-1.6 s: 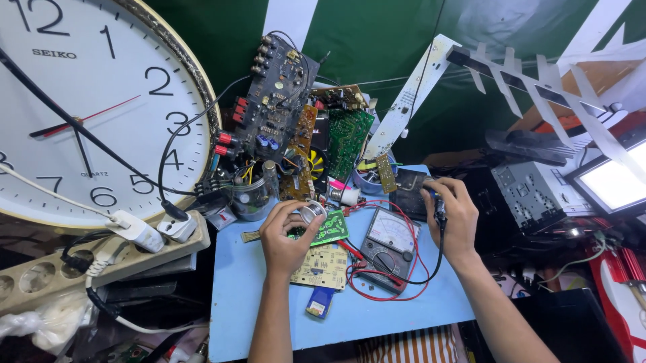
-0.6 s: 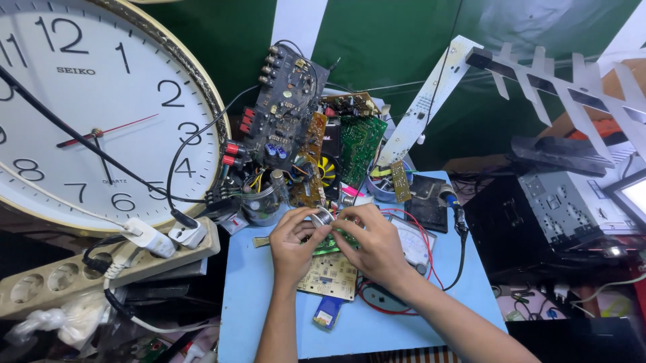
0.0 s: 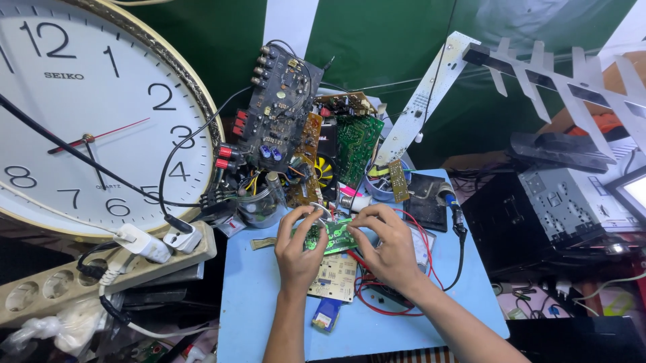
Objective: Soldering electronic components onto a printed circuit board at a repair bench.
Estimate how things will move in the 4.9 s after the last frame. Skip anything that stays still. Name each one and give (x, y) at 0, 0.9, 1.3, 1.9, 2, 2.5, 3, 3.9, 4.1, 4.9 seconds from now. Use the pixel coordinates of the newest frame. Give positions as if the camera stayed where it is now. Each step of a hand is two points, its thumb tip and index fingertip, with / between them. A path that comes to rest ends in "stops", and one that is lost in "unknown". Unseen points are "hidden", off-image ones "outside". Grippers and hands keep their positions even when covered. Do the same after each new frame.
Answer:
solder wire spool: (318, 212) (316, 214) (320, 213) (315, 215) (313, 215) (316, 213) (318, 214) (329, 220) (327, 217) (315, 216)
left hand: (321, 226)/(321, 211) (309, 227)/(319, 216) (329, 231)/(325, 213) (326, 228)/(309, 208) (326, 226)/(311, 208) (319, 228)/(320, 216) (319, 228)/(321, 213) (336, 232)/(330, 214) (334, 231)/(324, 209) (321, 226)/(312, 210)
right hand: (351, 226)/(349, 225) (334, 237)/(333, 236) (337, 232)/(333, 228) (345, 232)/(342, 231) (347, 234)/(343, 233) (352, 254)/(352, 251) (361, 261)/(360, 254) (356, 253)/(355, 241) (475, 231)/(471, 225) (439, 205)/(443, 199)

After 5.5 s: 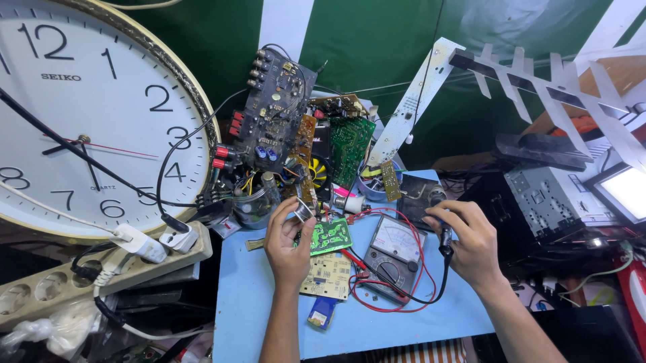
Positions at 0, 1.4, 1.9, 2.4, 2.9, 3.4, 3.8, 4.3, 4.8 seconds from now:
blue-handled soldering iron: (443, 217) (384, 193) (389, 199) (387, 201) (385, 201) (385, 202) (385, 202) (386, 200) (401, 202)
right hand: (427, 213)/(428, 210) (381, 195)/(384, 188) (383, 194)/(388, 196) (383, 193)/(388, 194) (381, 193)/(386, 193) (378, 195)/(378, 196) (378, 195)/(378, 195) (372, 203)/(383, 186) (390, 200)/(393, 199)

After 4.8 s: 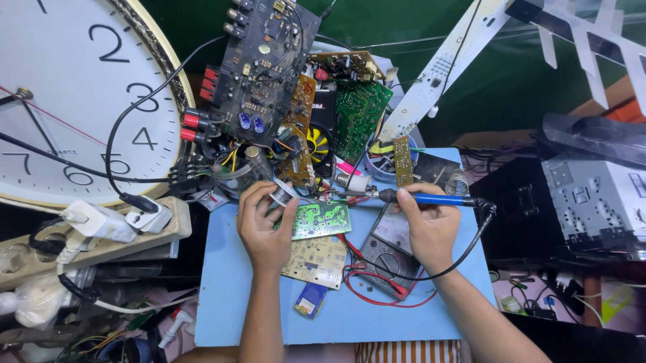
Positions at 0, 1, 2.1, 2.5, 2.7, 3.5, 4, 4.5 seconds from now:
left hand: (294, 200)/(277, 191) (290, 201)/(271, 190) (291, 201)/(272, 189) (291, 201)/(272, 190) (290, 200)/(271, 189) (290, 200)/(272, 191) (291, 201)/(272, 189) (291, 201)/(273, 178)
right hand: (399, 193)/(403, 191) (412, 193)/(406, 193) stops

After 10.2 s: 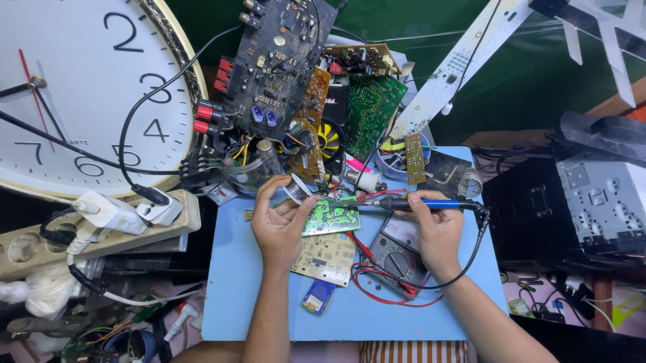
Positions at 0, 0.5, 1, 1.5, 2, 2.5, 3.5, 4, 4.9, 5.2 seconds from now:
solder wire spool: (298, 189) (298, 190) (299, 189) (297, 188) (298, 189) (291, 187) (283, 187) stops
left hand: (311, 199)/(291, 181) (312, 199)/(292, 182) (312, 198)/(291, 181) (311, 198)/(289, 182) (312, 199)/(290, 183) (307, 197)/(285, 181) (300, 197)/(274, 179) stops

